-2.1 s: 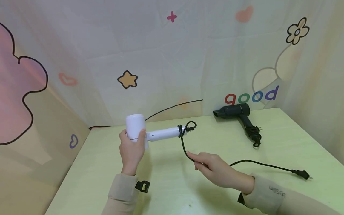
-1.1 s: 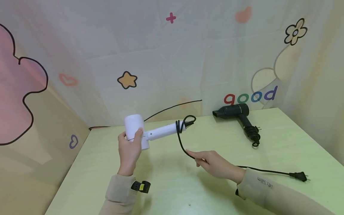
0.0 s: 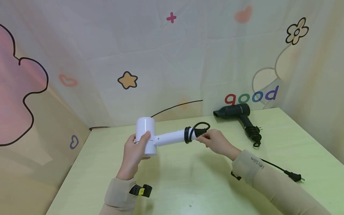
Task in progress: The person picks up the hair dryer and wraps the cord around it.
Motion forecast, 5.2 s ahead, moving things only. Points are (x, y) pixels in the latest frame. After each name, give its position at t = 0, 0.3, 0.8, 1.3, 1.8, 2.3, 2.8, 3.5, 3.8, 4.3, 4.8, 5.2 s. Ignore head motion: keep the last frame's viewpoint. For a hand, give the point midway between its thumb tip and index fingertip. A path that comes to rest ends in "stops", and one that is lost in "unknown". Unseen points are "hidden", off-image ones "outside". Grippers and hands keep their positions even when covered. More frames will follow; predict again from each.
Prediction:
white hair dryer with black cord: (158, 140) (160, 144) (163, 148) (166, 152) (167, 152) (166, 148) (162, 143) (157, 138) (157, 137) stops
left hand: (149, 131) (152, 132) (157, 136) (160, 137) (160, 137) (158, 134) (153, 131) (147, 128) (145, 128) stops
right hand: (199, 139) (204, 136) (202, 131) (204, 127) (204, 124) (203, 126) (200, 130) (198, 139) (195, 145) (192, 151) stops

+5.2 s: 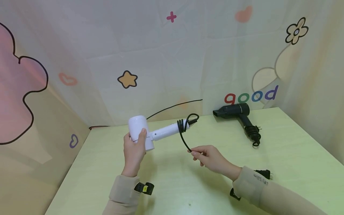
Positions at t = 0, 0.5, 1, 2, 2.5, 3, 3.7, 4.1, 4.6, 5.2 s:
white hair dryer with black cord: (154, 135) (155, 136) (158, 137) (163, 145) (166, 149) (168, 150) (168, 149) (167, 145) (163, 141) (161, 137)
left hand: (143, 128) (144, 129) (146, 130) (156, 133) (158, 135) (159, 135) (159, 135) (157, 134) (153, 131) (151, 128)
right hand: (190, 150) (194, 149) (197, 144) (203, 133) (204, 131) (203, 127) (203, 125) (202, 126) (199, 129) (196, 133)

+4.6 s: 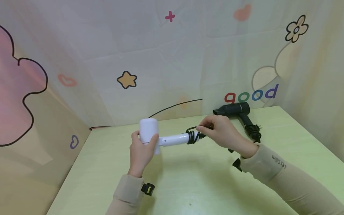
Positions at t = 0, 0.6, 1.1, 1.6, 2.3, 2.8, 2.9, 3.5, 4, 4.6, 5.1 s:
white hair dryer with black cord: (162, 141) (161, 138) (159, 135) (157, 135) (156, 135) (156, 134) (156, 134) (155, 133) (159, 136) (162, 139) (163, 144)
left hand: (152, 131) (151, 128) (148, 128) (146, 127) (146, 128) (145, 126) (145, 126) (144, 126) (148, 127) (153, 129) (156, 132)
right hand: (198, 129) (195, 133) (193, 141) (196, 152) (201, 159) (198, 162) (197, 162) (194, 154) (195, 148) (197, 145) (204, 141)

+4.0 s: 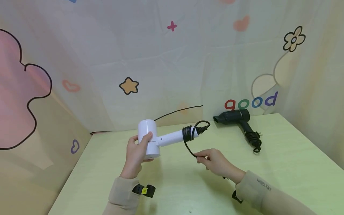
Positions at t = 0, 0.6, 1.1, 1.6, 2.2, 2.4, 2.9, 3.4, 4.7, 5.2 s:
white hair dryer with black cord: (160, 141) (162, 144) (164, 149) (166, 155) (168, 158) (169, 159) (169, 159) (168, 155) (160, 145) (157, 142)
left hand: (149, 132) (154, 134) (157, 137) (161, 140) (163, 142) (164, 143) (163, 142) (160, 139) (150, 133) (146, 132)
right hand: (196, 153) (198, 151) (204, 147) (205, 144) (206, 140) (205, 140) (204, 137) (200, 137) (195, 153) (188, 158)

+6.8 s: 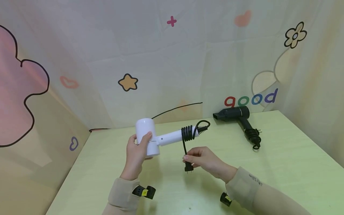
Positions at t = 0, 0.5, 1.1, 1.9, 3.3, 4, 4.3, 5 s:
white hair dryer with black cord: (160, 140) (163, 144) (169, 156) (172, 162) (173, 154) (199, 129) (203, 127) (200, 128)
left hand: (149, 131) (155, 134) (165, 140) (167, 143) (168, 137) (168, 137) (167, 139) (166, 143)
right hand: (184, 155) (187, 154) (195, 160) (195, 157) (193, 160) (209, 140) (208, 138) (204, 136)

